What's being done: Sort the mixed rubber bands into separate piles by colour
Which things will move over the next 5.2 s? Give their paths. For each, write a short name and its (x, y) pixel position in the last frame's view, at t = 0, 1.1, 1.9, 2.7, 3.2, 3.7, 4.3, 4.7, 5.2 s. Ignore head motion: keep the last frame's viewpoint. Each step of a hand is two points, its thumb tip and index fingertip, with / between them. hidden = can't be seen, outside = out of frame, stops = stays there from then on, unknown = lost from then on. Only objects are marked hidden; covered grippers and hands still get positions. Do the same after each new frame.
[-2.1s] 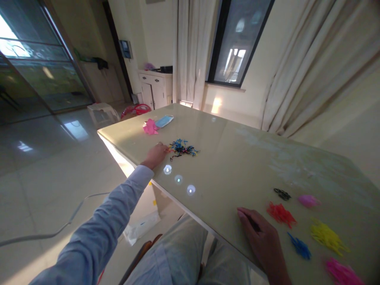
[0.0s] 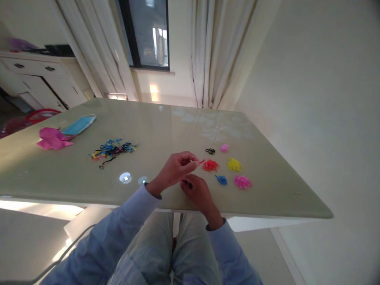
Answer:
red rubber band: hidden hidden hidden (119, 147) (120, 144) (160, 153) (215, 163) hidden hidden
left hand: (198, 162)/(196, 164) (178, 163)/(178, 165) (134, 176)/(136, 178) (134, 177)/(137, 177) (133, 175)/(136, 176) (133, 173)/(134, 174) (135, 174)/(135, 174) stops
right hand: (182, 182)/(178, 183) (182, 182)/(178, 182) (153, 165)/(152, 162) (122, 149)/(120, 150) (119, 143)/(125, 141) (161, 154)/(165, 152) (217, 160)/(216, 164) (217, 161)/(215, 166) (189, 182)/(186, 184)

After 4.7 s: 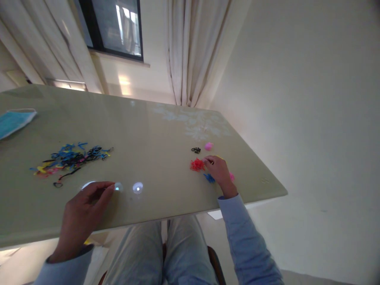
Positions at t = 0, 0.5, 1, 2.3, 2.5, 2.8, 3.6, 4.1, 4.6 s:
red rubber band: hidden hidden hidden (75, 183) (123, 176) (164, 164) (195, 160) hidden hidden
left hand: (114, 187)/(113, 187) (116, 186)/(115, 186) (63, 174)/(68, 172) (67, 178)/(74, 186) (115, 174)/(119, 176) (164, 168)/(160, 163) (192, 161)/(195, 161) (152, 176)/(155, 176) (137, 179)/(142, 178)
right hand: (205, 159)/(203, 165) (180, 185)/(177, 188) (183, 186)/(181, 187) (182, 187)/(180, 189) (182, 186)/(180, 188) (182, 186)/(179, 189) (184, 187)/(179, 190) (183, 187)/(180, 190) (162, 180)/(160, 182)

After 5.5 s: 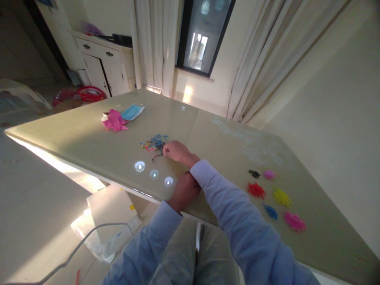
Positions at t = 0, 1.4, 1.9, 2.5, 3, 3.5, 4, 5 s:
black rubber band: (163, 150) (284, 176) (257, 172) hidden hidden hidden hidden hidden
black rubber band: (154, 160) (154, 160) (154, 160) (154, 160) (154, 160) (154, 160) (151, 158) (168, 161)
left hand: (197, 181)/(201, 181) (203, 179)/(200, 178) (201, 179)/(199, 179) (202, 179)/(200, 179) (161, 158)/(160, 153) (146, 160)/(150, 158) (147, 157)/(149, 159) (165, 162)/(163, 164)
right hand: (166, 153)/(164, 155) (285, 182)/(279, 184) (259, 173)/(258, 175) (245, 194)/(240, 195) (237, 204)/(232, 206) stops

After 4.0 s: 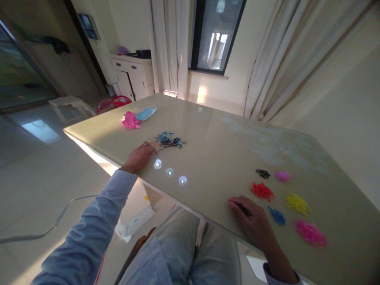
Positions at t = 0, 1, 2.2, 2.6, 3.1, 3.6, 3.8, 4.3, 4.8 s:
black rubber band: (156, 152) (164, 152) (264, 172) (258, 169) (262, 172) hidden hidden hidden hidden
left hand: (153, 151)/(156, 153) (163, 154)/(162, 156) (259, 171)/(256, 174) (253, 171)/(250, 171) (260, 173)/(255, 174) (232, 171)/(231, 171) (209, 178)/(211, 178) (201, 182)/(204, 184) (201, 184)/(205, 182)
right hand: (232, 202)/(228, 204) (232, 203)/(228, 204) (229, 203)/(224, 202) (230, 202)/(225, 201) (231, 200)/(227, 200) (232, 201)/(228, 201) (232, 199)/(228, 199) (188, 158)/(186, 158) (172, 148)/(170, 148)

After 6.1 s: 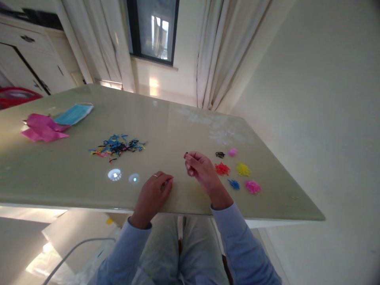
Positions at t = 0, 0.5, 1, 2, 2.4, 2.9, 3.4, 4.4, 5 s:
black rubber band: (186, 154) (225, 153) hidden hidden hidden hidden hidden hidden hidden
black rubber band: hidden hidden hidden hidden (137, 145) (141, 146) (181, 158) (221, 153) hidden
left hand: (171, 180)/(173, 181) (172, 180)/(173, 181) (170, 181)/(173, 181) (139, 150)/(138, 154) (136, 147)/(137, 151) (140, 147)/(136, 153) (181, 164)/(177, 170) (219, 151)/(219, 154) (177, 174)/(175, 177)
right hand: (186, 157)/(186, 159) (225, 153)/(225, 157) (220, 160)/(217, 162) (204, 188)/(200, 189) (204, 188)/(200, 189) (204, 188)/(200, 190) (203, 188)/(199, 189) (202, 189)/(197, 189) (202, 185)/(197, 187)

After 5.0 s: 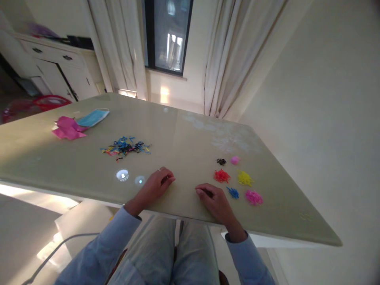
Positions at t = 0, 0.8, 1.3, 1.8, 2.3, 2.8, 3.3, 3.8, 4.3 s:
black rubber band: hidden (144, 146) (147, 145) (170, 147) (201, 156) (225, 160) hidden hidden hidden
left hand: (175, 176)/(174, 179) (168, 179)/(174, 179) (168, 179)/(174, 179) (168, 178)/(172, 179) (168, 178)/(171, 179) (168, 178)/(170, 178) (166, 176)/(168, 175) (116, 161)/(117, 158) (119, 157)/(119, 158)
right hand: (198, 189)/(195, 190) (147, 149)/(145, 150) (149, 146)/(146, 149) (171, 152)/(174, 153) (202, 158)/(202, 160) (226, 159)/(227, 163) (211, 180)/(209, 180) (203, 195)/(200, 194) (203, 195)/(201, 195)

